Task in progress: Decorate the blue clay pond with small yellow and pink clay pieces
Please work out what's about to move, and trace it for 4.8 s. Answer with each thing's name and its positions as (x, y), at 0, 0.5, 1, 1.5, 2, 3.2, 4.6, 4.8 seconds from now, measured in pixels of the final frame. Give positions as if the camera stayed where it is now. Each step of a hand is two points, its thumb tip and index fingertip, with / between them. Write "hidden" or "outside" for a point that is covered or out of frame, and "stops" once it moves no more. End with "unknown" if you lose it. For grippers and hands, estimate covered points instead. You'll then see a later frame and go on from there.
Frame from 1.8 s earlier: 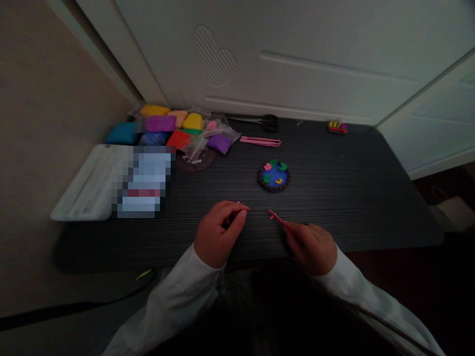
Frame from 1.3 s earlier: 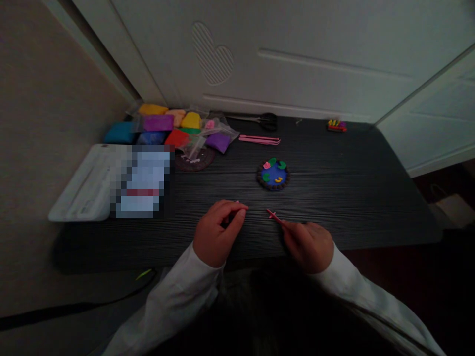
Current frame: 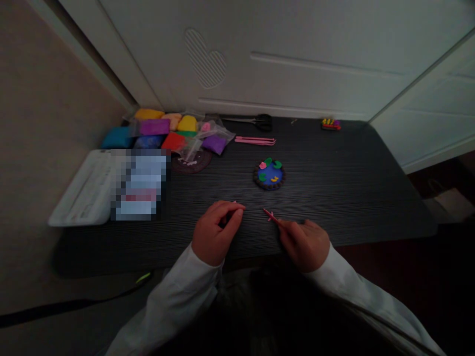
pink plastic clay knife: (279, 222) (317, 197) (308, 186) stops
small pink clay piece: (272, 214) (272, 214) (272, 214) (277, 211) (286, 203) (294, 202) (296, 204) (295, 199)
right hand: (283, 232)/(276, 223) (319, 207)/(316, 194) (280, 222)/(274, 210) (281, 216)/(276, 212) (291, 207)/(293, 203) (296, 205)/(305, 193) (296, 204)/(299, 201) (298, 201)/(298, 193)

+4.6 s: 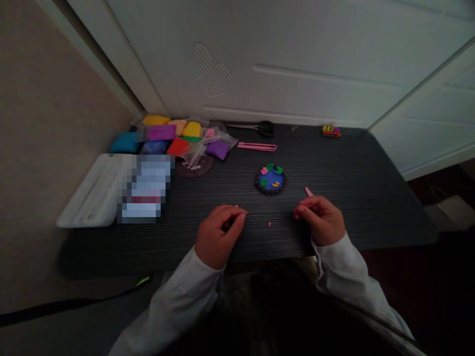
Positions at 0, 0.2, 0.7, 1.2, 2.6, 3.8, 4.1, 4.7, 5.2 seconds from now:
small pink clay piece: (297, 210) (296, 204) (297, 205) (299, 204) hidden (277, 211) (275, 209) hidden hidden
right hand: (297, 209)/(300, 206) (299, 207)/(298, 199) (300, 206)/(300, 203) (306, 204)/(301, 204) (285, 231)/(279, 213) (284, 227)/(281, 208) (279, 229)/(276, 210) (277, 235)/(273, 212) (276, 239)/(272, 214)

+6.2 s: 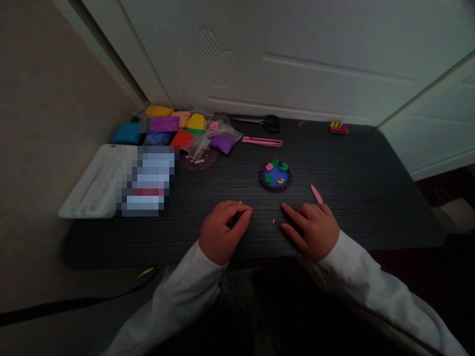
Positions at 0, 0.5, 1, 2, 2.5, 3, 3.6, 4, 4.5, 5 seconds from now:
right hand: (285, 229)/(282, 207) (283, 232)/(280, 208) (285, 230)/(281, 207) (289, 225)/(286, 202) (286, 227)/(282, 206) (285, 224)/(281, 206) (295, 217)/(285, 202) (289, 222)/(282, 206) (296, 220)/(287, 205) (293, 225)/(292, 221)

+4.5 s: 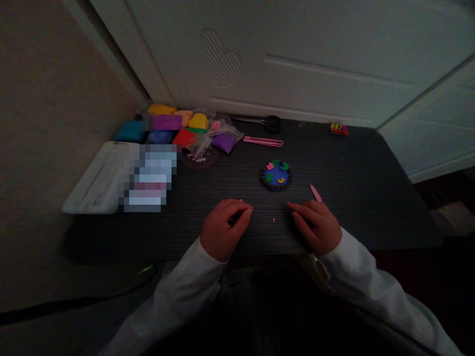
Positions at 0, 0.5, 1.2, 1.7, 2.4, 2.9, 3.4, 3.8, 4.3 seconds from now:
left hand: (250, 213)/(252, 211) (250, 213)/(253, 211) (250, 214)/(253, 211) (249, 212)/(252, 209) (218, 200)/(221, 197) stops
right hand: (296, 219)/(288, 204) (293, 223)/(292, 220) (286, 222)/(283, 218) (280, 244)/(272, 225) (280, 240)/(276, 215) (290, 225)/(282, 209) (294, 215)/(291, 208) (292, 206)/(287, 199) (292, 208)/(290, 205)

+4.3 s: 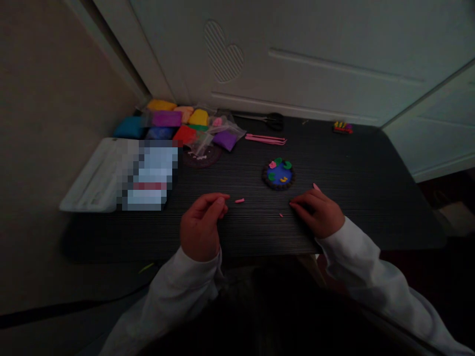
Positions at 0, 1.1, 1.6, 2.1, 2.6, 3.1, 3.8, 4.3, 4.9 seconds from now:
right hand: (295, 208)/(293, 204) (290, 218)/(280, 211) (287, 219)/(279, 215) (291, 221)/(282, 210) (288, 238)/(281, 218) (296, 222)/(286, 211) (287, 216)/(282, 213) (289, 214)/(284, 213) (294, 222)/(285, 211)

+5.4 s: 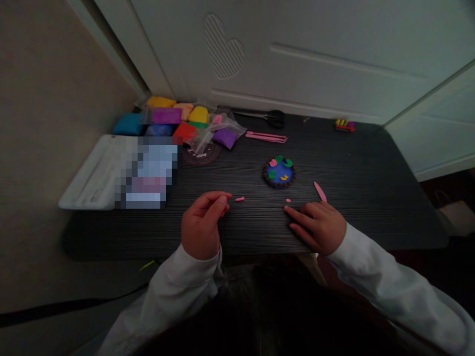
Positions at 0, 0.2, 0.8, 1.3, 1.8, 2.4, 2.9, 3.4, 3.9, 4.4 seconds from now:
left hand: (224, 198)/(228, 195) (224, 199)/(229, 196) (224, 199)/(229, 196) (224, 199)/(229, 196) (224, 199)/(229, 196) (224, 199)/(229, 196) (225, 199)/(230, 196) (224, 200)/(229, 196) (224, 199)/(229, 197) (244, 202)/(244, 198)
right hand: (296, 228)/(286, 209) (297, 228)/(288, 208) (296, 228)/(286, 210) (294, 227)/(285, 211) (296, 225)/(286, 209) (293, 214)/(284, 205) (290, 211)/(285, 206) (293, 213)/(287, 204) (298, 218)/(290, 208) (313, 226)/(305, 214)

